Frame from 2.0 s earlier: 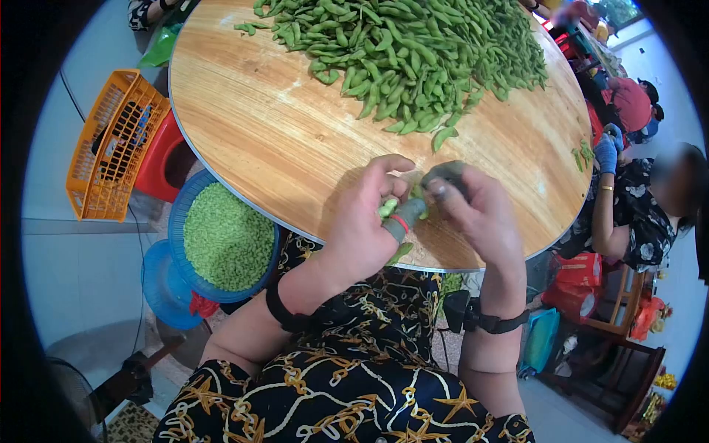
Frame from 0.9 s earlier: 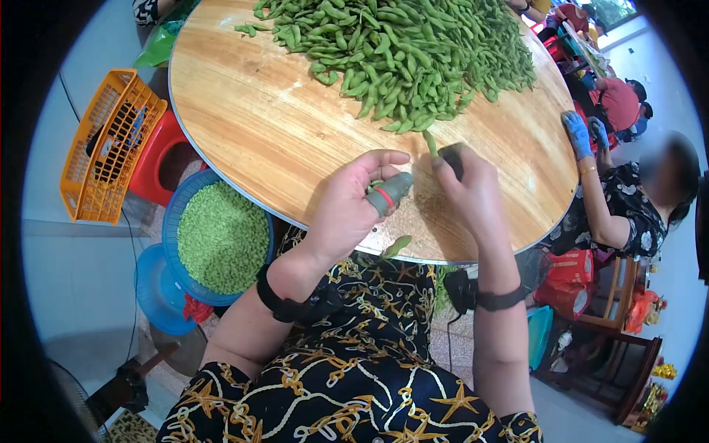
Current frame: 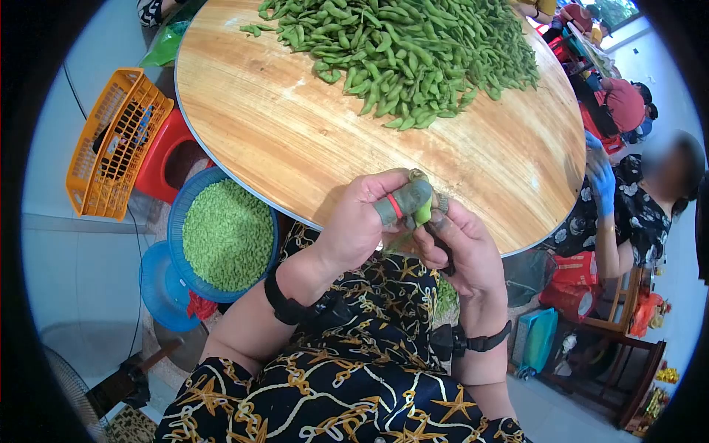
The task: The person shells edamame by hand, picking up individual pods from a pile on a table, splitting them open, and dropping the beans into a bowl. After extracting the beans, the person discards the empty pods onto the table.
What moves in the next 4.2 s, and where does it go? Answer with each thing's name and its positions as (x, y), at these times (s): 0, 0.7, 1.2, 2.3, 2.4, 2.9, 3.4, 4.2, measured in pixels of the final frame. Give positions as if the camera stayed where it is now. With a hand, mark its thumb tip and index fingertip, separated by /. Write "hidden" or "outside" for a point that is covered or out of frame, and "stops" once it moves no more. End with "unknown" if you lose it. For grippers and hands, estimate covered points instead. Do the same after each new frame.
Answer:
green edamame pod: (422, 208) (413, 171) (427, 212) (430, 200) hidden hidden hidden hidden
green edamame pod: hidden hidden hidden (424, 161) (434, 161) (445, 189) (430, 189) (426, 195)
handful of shelled edamame beans: hidden hidden hidden (389, 198) hidden hidden hidden (402, 185)
left hand: (419, 197)/(431, 198) (418, 188)/(417, 162) (417, 204)/(442, 166) (411, 212)/(418, 208) (412, 221)/(418, 219) (435, 206)/(448, 176) (419, 205)/(434, 179) (424, 187)/(428, 183)
right hand: (435, 210)/(426, 227) (426, 191)/(418, 198) (423, 166)/(415, 160) (438, 162)/(444, 155) (444, 163)/(448, 160) (456, 172)/(446, 183) (451, 202)/(430, 209) (448, 208)/(430, 218)

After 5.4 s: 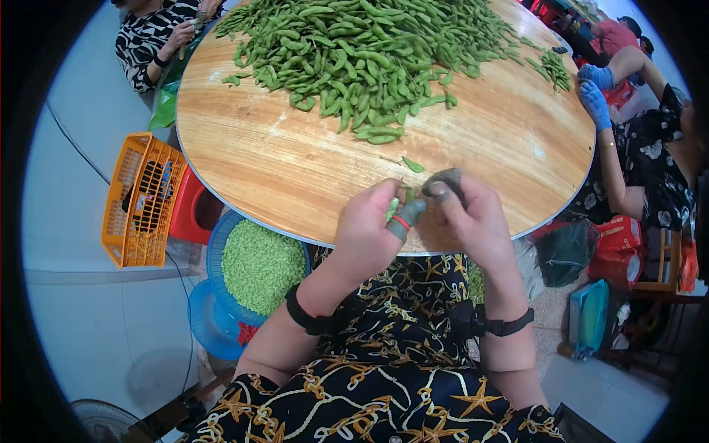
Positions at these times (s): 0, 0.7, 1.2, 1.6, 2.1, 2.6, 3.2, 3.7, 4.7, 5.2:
green edamame pod: (409, 195) (415, 184) (434, 190) (431, 190) (428, 194) (416, 200) (397, 217) (381, 188) (376, 184) (410, 185)
handful of shelled edamame beans: (392, 207) (381, 210) (362, 208) (348, 207) (254, 210) hidden hidden hidden hidden hidden
left hand: (410, 210)/(402, 204) (390, 189)/(398, 187) (377, 239)/(377, 228) (381, 213)/(378, 204) (267, 212)/(270, 205) (304, 233)/(304, 216) (345, 195)/(358, 187) (366, 196)/(373, 184) (390, 198)/(386, 173) (390, 212)/(390, 158)
right hand: (433, 186)/(432, 193) (427, 178)/(426, 178) (470, 174)/(473, 165) (440, 200)/(443, 187) (432, 201)/(432, 196) (419, 205)/(420, 200) (400, 221)/(397, 211) (406, 215)/(388, 216) (398, 205)/(402, 207) (401, 190)/(400, 189)

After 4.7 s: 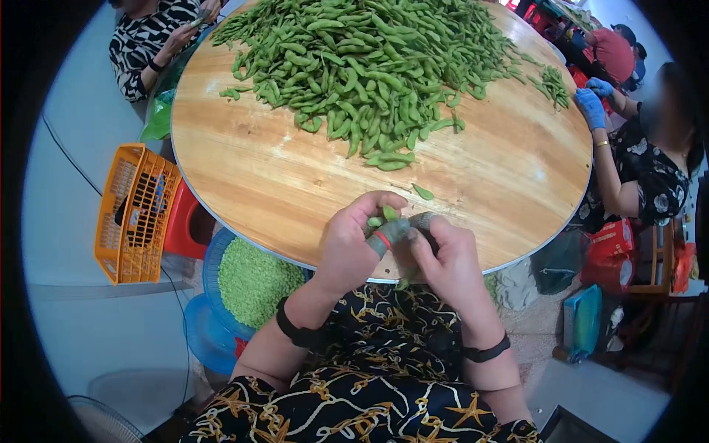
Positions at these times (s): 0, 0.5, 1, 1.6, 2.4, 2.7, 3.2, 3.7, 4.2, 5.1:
green edamame pod: (390, 214) (426, 218) (425, 226) hidden hidden hidden hidden hidden hidden hidden
green edamame pod: hidden hidden hidden hidden hidden (447, 173) (435, 215) (429, 218) (433, 225) (437, 242)
handful of shelled edamame beans: (374, 223) (381, 232) hidden hidden (415, 269) (403, 235) (399, 215) hidden hidden hidden
left hand: (406, 229)/(401, 204) (410, 247)/(408, 191) (395, 215)/(406, 202) (395, 211)/(398, 196) (442, 287)/(444, 276) (436, 245)/(434, 219) (431, 217)/(427, 210) (419, 219)/(430, 208) (425, 218)/(430, 218) (424, 228)/(417, 229)
right hand: (413, 235)/(416, 237) (420, 225)/(418, 223) (444, 216)/(441, 219) (429, 206)/(439, 208) (438, 146)/(447, 142) (459, 169)/(449, 167) (436, 201)/(432, 214) (431, 218)/(431, 225) (444, 225)/(431, 244) (455, 239)/(442, 263)

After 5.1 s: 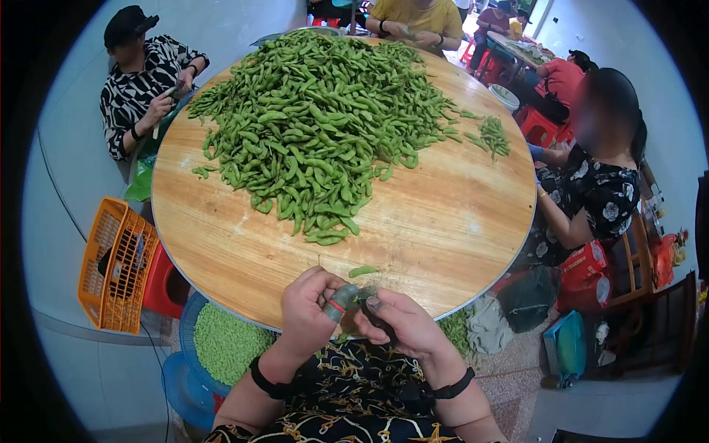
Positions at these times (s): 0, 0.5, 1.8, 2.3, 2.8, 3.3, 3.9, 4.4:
green edamame pod: (358, 301) (363, 303) (343, 305) (363, 287) (362, 304) (367, 308) (347, 368) hidden
green edamame pod: (362, 270) (362, 270) (362, 270) (362, 270) (362, 270) (362, 270) (362, 270) (347, 271)
handful of shelled edamame beans: hidden hidden hidden (325, 291) (330, 303) (333, 309) hidden hidden
left hand: (347, 291)/(342, 292) (356, 306)/(346, 308) (335, 296)/(341, 292) (341, 285)/(340, 268) (356, 307)/(360, 301) (359, 318)/(362, 307) (333, 301)/(334, 294) (334, 282)/(337, 272)
right hand: (371, 298)/(361, 318) (367, 312)/(360, 325) (356, 302)/(351, 313) (368, 285)/(362, 291) (364, 316)/(371, 307) (364, 312)/(370, 315) (355, 365)/(366, 351) (355, 282)/(362, 282)

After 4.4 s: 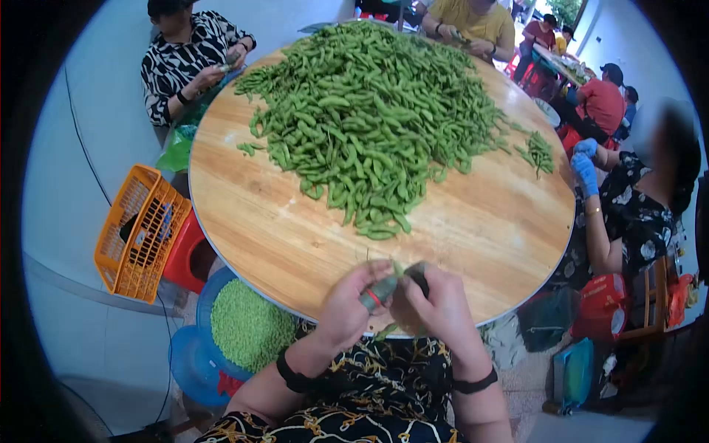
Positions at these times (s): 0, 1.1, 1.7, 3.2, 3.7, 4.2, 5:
green edamame pod: (398, 269) (390, 304) (385, 293) (393, 312) (397, 284) (408, 310) (387, 298)
green edamame pod: hidden hidden hidden (375, 239) (376, 241) (374, 253) (374, 253)
handful of shelled edamame beans: hidden hidden (373, 295) (373, 292) (377, 302) (381, 311) hidden
left hand: (386, 279)/(388, 269) (387, 297)/(391, 299) (398, 302)/(394, 294) (396, 304)/(392, 290) (379, 283)/(387, 262) (404, 319)/(402, 293) (376, 290)/(385, 286)
right hand: (408, 281)/(414, 283) (402, 319)/(390, 327) (401, 305)/(393, 310) (398, 302)/(397, 311) (413, 235)/(420, 230) (415, 303)/(412, 306) (392, 286)/(394, 286)

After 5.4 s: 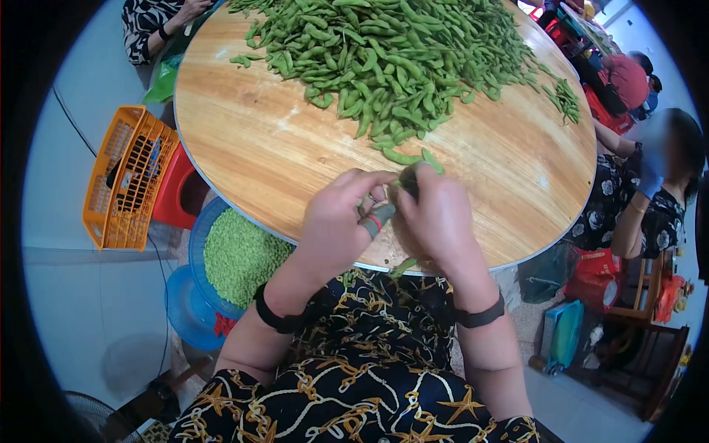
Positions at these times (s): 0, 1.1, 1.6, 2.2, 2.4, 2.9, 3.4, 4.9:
green edamame pod: (395, 186) (425, 238) (410, 202) (410, 245) (409, 305) hidden hidden hidden
green edamame pod: (401, 158) (401, 158) (401, 158) (401, 158) (401, 158) (409, 213) (422, 246) hidden
left hand: (380, 209)/(391, 180) (433, 246)/(434, 233) (416, 215)/(416, 186) (390, 210)/(392, 206) (366, 186)/(372, 171) (395, 199)/(405, 194) (411, 225)/(421, 234) (421, 233)/(424, 204)
right hand: (404, 190)/(415, 184) (436, 243)/(425, 256) (433, 211)/(426, 220) (422, 217)/(418, 223) (411, 182)/(416, 174) (431, 220)/(415, 234) (434, 245)/(419, 255) (433, 220)/(430, 218)

